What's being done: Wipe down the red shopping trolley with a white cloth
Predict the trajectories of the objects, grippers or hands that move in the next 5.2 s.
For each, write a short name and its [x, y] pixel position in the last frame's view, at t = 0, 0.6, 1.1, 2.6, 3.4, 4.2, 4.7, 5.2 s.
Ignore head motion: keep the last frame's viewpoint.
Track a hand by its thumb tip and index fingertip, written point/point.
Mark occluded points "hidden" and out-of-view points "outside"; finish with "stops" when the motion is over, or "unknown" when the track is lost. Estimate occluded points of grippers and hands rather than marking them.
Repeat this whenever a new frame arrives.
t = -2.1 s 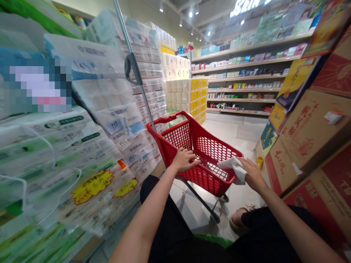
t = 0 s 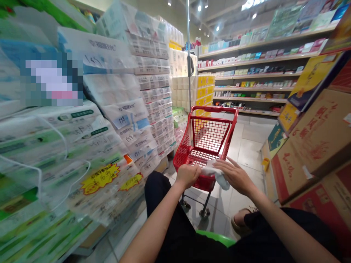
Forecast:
red shopping trolley: [206, 148] [210, 147] [208, 150] [216, 149] [220, 148] [218, 150] [221, 147] [218, 149]
white cloth: [217, 176] [214, 177] [223, 158] [233, 181] [217, 182] [203, 178] [217, 185] [209, 176]
left hand: [200, 168]/[196, 172] [201, 168]/[199, 171] [212, 179]/[204, 177] [206, 176]/[203, 171] [196, 168]/[201, 164] [206, 174]/[207, 173] [220, 179]/[219, 177] [212, 177]/[213, 170]
right hand: [223, 173]/[213, 167] [220, 183]/[211, 175] [232, 164]/[222, 156] [236, 177]/[232, 175] [223, 171]/[219, 164] [234, 167]/[232, 170] [222, 175]/[219, 174] [230, 176]/[226, 175]

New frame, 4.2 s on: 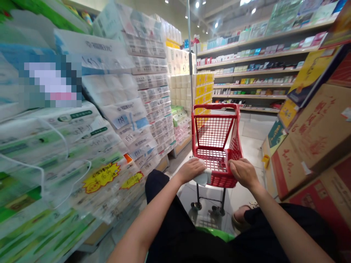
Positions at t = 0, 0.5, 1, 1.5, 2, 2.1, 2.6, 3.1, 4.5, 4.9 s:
red shopping trolley: [216, 148] [219, 145] [216, 146] [214, 143] [204, 146] [203, 147] stops
white cloth: [202, 175] [215, 182] [207, 173] [219, 179] [203, 164] [198, 161] [192, 158] [216, 166] [188, 159] [191, 159]
left hand: [204, 172]/[206, 170] [218, 176]/[217, 174] [211, 175]/[211, 167] [225, 176]/[222, 168] [206, 158]/[205, 155] [200, 155]/[200, 152] [198, 155]/[197, 151] [230, 178]/[230, 166] [183, 159]/[185, 153] [194, 161]/[190, 156]
right hand: [232, 164]/[231, 168] [220, 172]/[218, 172] [228, 173]/[225, 172] [227, 171]/[227, 174] [231, 170]/[231, 173] [233, 170]/[232, 173] [235, 169]/[232, 172] [233, 170]/[230, 173] [211, 174]/[215, 179] [206, 171]/[211, 172]

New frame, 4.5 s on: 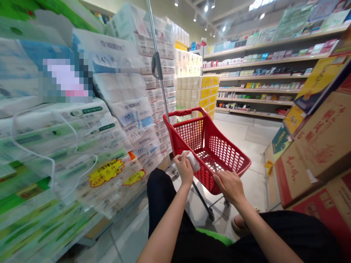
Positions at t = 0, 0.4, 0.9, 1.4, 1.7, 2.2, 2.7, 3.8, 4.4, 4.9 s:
red shopping trolley: [206, 148] [205, 147] [212, 147] stops
white cloth: [191, 160] [195, 160] [215, 170] [216, 164] [202, 156] [201, 156] [207, 165] [214, 163] [218, 166] [206, 153]
left hand: [187, 159]/[189, 154] [197, 163]/[194, 157] [215, 172]/[215, 167] [217, 171]/[219, 164] [201, 155]/[202, 149] [201, 160]/[202, 156] [221, 173]/[223, 169] [219, 164]/[219, 159] [221, 165]/[221, 162] [209, 154]/[210, 151]
right hand: [215, 176]/[218, 181] [209, 173]/[214, 174] [222, 169]/[224, 172] [227, 168]/[229, 171] [226, 168]/[228, 171] [225, 167]/[226, 169] [221, 168]/[222, 169] stops

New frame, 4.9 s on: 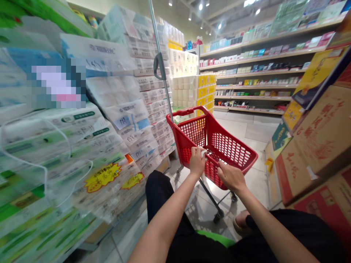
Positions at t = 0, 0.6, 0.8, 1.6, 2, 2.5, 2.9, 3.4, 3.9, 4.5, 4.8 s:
white cloth: [203, 153] [197, 148] [215, 162] [219, 165] [199, 147] [209, 156] [214, 158] [196, 149] [198, 150] [211, 157] [204, 153]
left hand: [206, 154]/[206, 151] [200, 149]/[201, 147] [216, 164]/[217, 160] [220, 169]/[224, 164] [198, 152]/[204, 147] [208, 160]/[213, 153] [212, 165]/[219, 158] [202, 155]/[207, 149] [197, 155]/[204, 148] [209, 162]/[215, 155] [203, 154]/[208, 148]

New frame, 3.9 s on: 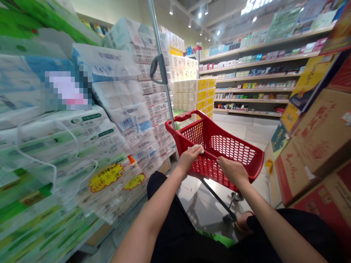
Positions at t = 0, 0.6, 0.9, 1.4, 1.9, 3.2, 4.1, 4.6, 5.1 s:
red shopping trolley: [212, 150] [213, 149] [213, 149] [214, 150] [212, 149] [209, 148] [207, 149] [205, 150] [207, 147]
white cloth: [199, 150] [212, 156] [204, 153] [202, 154] [214, 160] [209, 161] [224, 178] [250, 163] [237, 183]
left hand: [198, 155]/[204, 149] [210, 161]/[216, 155] [204, 154]/[209, 148] [200, 154]/[207, 148] [212, 166]/[218, 157] [210, 162]/[211, 153] [206, 160]/[206, 160] [213, 172]/[206, 160] [233, 180]/[229, 180]
right hand: [220, 162]/[223, 164] [221, 165]/[225, 164] [220, 165]/[224, 163] [224, 166]/[226, 165] [217, 164]/[219, 164] [215, 166]/[210, 155] [225, 176]/[220, 169] [251, 167]/[252, 160] [234, 188]/[240, 186]

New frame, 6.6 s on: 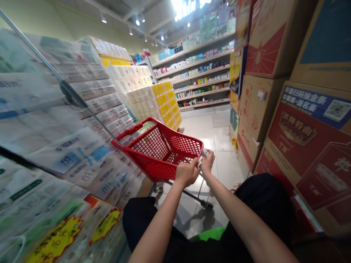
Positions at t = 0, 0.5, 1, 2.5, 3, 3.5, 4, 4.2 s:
red shopping trolley: [161, 152] [165, 151] [166, 149] [176, 144] [176, 144] [174, 147] stops
white cloth: [203, 156] [203, 162] [199, 166] [190, 172] [192, 171] [198, 160] [201, 156] [183, 170]
left hand: [196, 168]/[197, 159] [197, 168]/[199, 159] [194, 166]/[196, 157] [189, 161]/[188, 164] [189, 162]/[188, 166] [187, 164]/[186, 169] [176, 164]/[179, 167] [177, 163]/[181, 161]
right hand: [205, 155]/[207, 151] [203, 166]/[204, 159] [199, 171]/[200, 165] [193, 175]/[194, 171] [193, 173]/[193, 168] [200, 159]/[195, 154] [204, 158]/[198, 154] [186, 171]/[180, 166]

